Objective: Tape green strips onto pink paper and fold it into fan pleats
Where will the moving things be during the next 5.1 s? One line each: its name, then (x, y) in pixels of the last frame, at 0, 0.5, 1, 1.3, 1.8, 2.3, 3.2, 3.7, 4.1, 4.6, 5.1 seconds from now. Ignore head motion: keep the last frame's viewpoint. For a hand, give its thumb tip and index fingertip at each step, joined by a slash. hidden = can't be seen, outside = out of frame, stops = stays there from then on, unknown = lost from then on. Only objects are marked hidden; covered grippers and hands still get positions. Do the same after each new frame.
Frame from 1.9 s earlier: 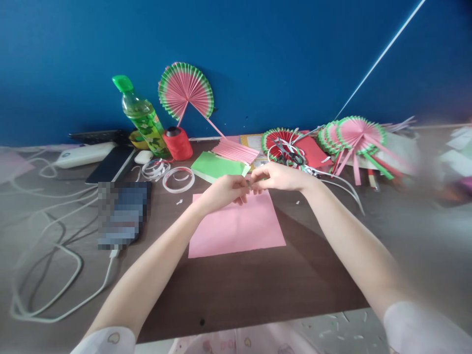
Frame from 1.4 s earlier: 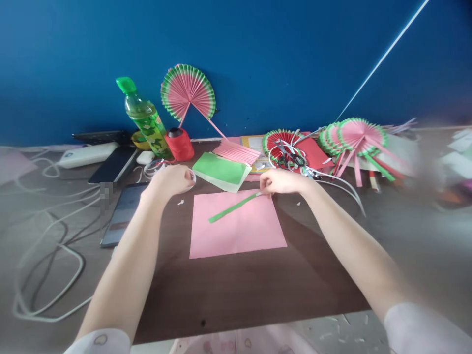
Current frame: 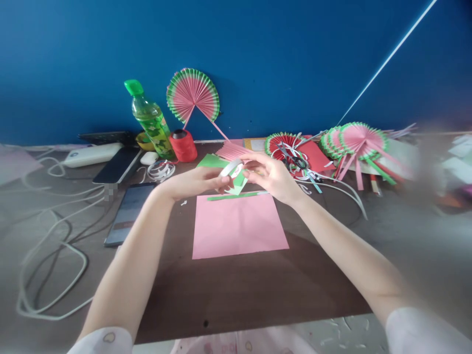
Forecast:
white tape roll: (232, 171) (233, 167) (229, 168) (226, 169) (234, 178) (236, 179) (237, 176) (202, 185) (194, 186) stops
left hand: (232, 182)/(232, 189) (238, 186)/(240, 192) (240, 182)/(234, 195) (238, 182)/(230, 193) (242, 180)/(241, 190) (241, 175)/(237, 187) (242, 179)/(236, 193) (210, 193)/(205, 192) (225, 196)/(225, 195) (228, 205)/(226, 205) (235, 199)/(237, 203)
right hand: (242, 175)/(237, 160) (247, 173)/(235, 156) (247, 174)/(234, 158) (247, 172)/(240, 166) (248, 166)/(254, 166) (248, 166)/(253, 168) (266, 148)/(272, 155) (253, 168)/(255, 168) (248, 178)/(255, 177) (245, 199)/(253, 200) (243, 196)/(246, 197)

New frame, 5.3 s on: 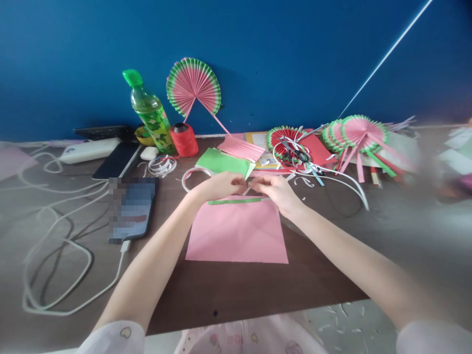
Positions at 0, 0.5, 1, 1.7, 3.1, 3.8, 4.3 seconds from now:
green paper strip: (237, 201) (237, 201) (247, 200) (252, 199) (245, 200) (253, 199) (248, 191)
white tape roll: (197, 180) (197, 180) (197, 180) (197, 180) (197, 180) (198, 179) (222, 162)
left hand: (243, 189)/(244, 194) (241, 189)/(242, 193) (241, 193)/(239, 203) (248, 197)/(240, 204) (235, 200)/(224, 204) (200, 193)/(199, 191) (223, 169)/(224, 168)
right hand: (248, 185)/(250, 187) (247, 187)/(251, 189) (254, 179)/(257, 182) (252, 193)/(255, 195) (250, 200)/(255, 197) (262, 200)/(267, 197) (237, 167)/(227, 160)

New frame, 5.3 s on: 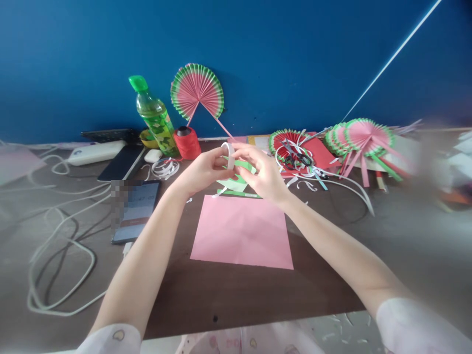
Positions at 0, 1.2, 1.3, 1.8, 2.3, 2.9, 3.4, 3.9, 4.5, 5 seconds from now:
white tape roll: (228, 157) (236, 172) (237, 172) (237, 171) (237, 174) (237, 169) (236, 170) (231, 168) (232, 168) (226, 170)
left hand: (238, 175)/(240, 162) (243, 171)/(243, 170) (246, 168)/(238, 159) (247, 166)/(237, 158) (242, 160)/(235, 160) (236, 157)/(233, 159) (235, 157)/(231, 161) (236, 154)/(232, 158) (236, 161)/(228, 139) (230, 160)/(222, 144)
right hand: (240, 169)/(231, 159) (243, 158)/(247, 159) (243, 157)/(249, 158) (247, 156)/(248, 155) (242, 164)/(243, 163) (240, 157)/(241, 160) (242, 156)/(243, 161) (241, 159)/(240, 163) (240, 164)/(238, 168) (236, 171)/(235, 175)

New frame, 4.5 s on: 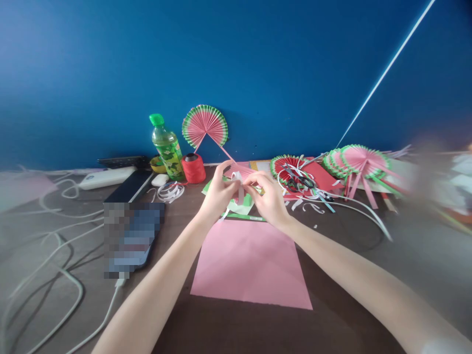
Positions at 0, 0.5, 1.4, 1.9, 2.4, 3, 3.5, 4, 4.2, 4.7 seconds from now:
green paper strip: (253, 217) (253, 217) (253, 217) (253, 217) (253, 217) (253, 217) (253, 217) (255, 221) (269, 216) (261, 209)
white tape roll: (239, 189) (233, 195) (233, 202) (224, 199) (235, 208) (234, 201) (201, 195) (190, 208) stops
left hand: (243, 182)/(234, 162) (237, 181)/(229, 167) (236, 181)/(231, 171) (225, 176)/(220, 168) (242, 197)/(251, 178) (234, 192)/(247, 177) (217, 206)/(216, 194) (217, 212)/(220, 211) (206, 196)/(210, 197) (237, 202)/(236, 203)
right hand: (247, 185)/(245, 188) (242, 192)/(242, 195) (241, 194)/(245, 201) (234, 204)/(239, 211) (247, 181)/(250, 182) (254, 177)/(257, 181) (245, 213)/(250, 212) (245, 219)/(246, 218) (252, 211)/(251, 213) (251, 205)/(252, 201)

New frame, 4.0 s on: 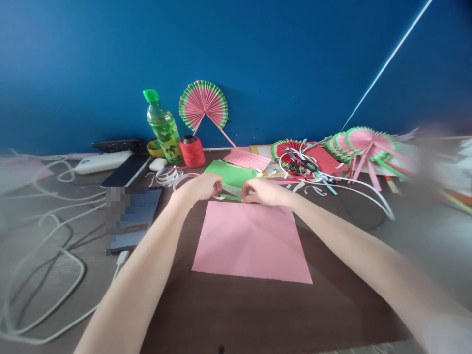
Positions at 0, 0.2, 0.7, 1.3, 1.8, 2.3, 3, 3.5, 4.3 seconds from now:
green paper strip: (254, 203) (270, 197) (262, 190) (254, 191) (247, 193) (245, 190) (245, 187) stops
left hand: (216, 194)/(219, 194) (204, 178)/(209, 180) (236, 182)/(235, 184) (245, 186)/(249, 187) (247, 190)/(250, 190) (247, 193)/(251, 192) (246, 191)/(250, 187) (243, 188)/(248, 183) (244, 188)/(248, 179)
right hand: (244, 200)/(245, 200) (251, 192)/(251, 194) (251, 186)/(252, 182) (250, 187)/(245, 181) (250, 189)/(245, 187) (249, 191)/(244, 185) (253, 187)/(244, 182) (256, 188)/(248, 180) (252, 189)/(247, 182)

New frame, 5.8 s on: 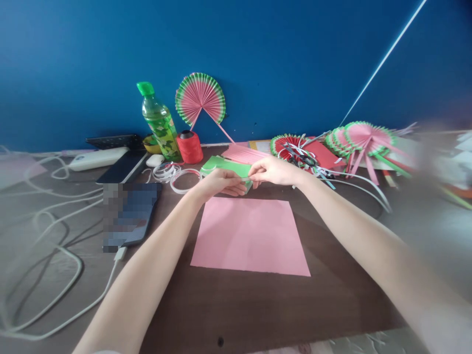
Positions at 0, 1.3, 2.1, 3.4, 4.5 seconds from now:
green paper strip: (247, 182) (240, 169) (245, 175) (246, 171) (244, 170)
flat pink paper sheet: (249, 234) (261, 223) (262, 215) stops
left hand: (248, 181)/(242, 185) (236, 170)/(239, 173) (245, 175)/(244, 181) (244, 181)/(247, 182) (244, 180)/(247, 180)
right hand: (250, 180)/(249, 183) (240, 228)/(247, 211) (250, 176)/(242, 174) (250, 178)/(246, 180) (251, 177)/(246, 178)

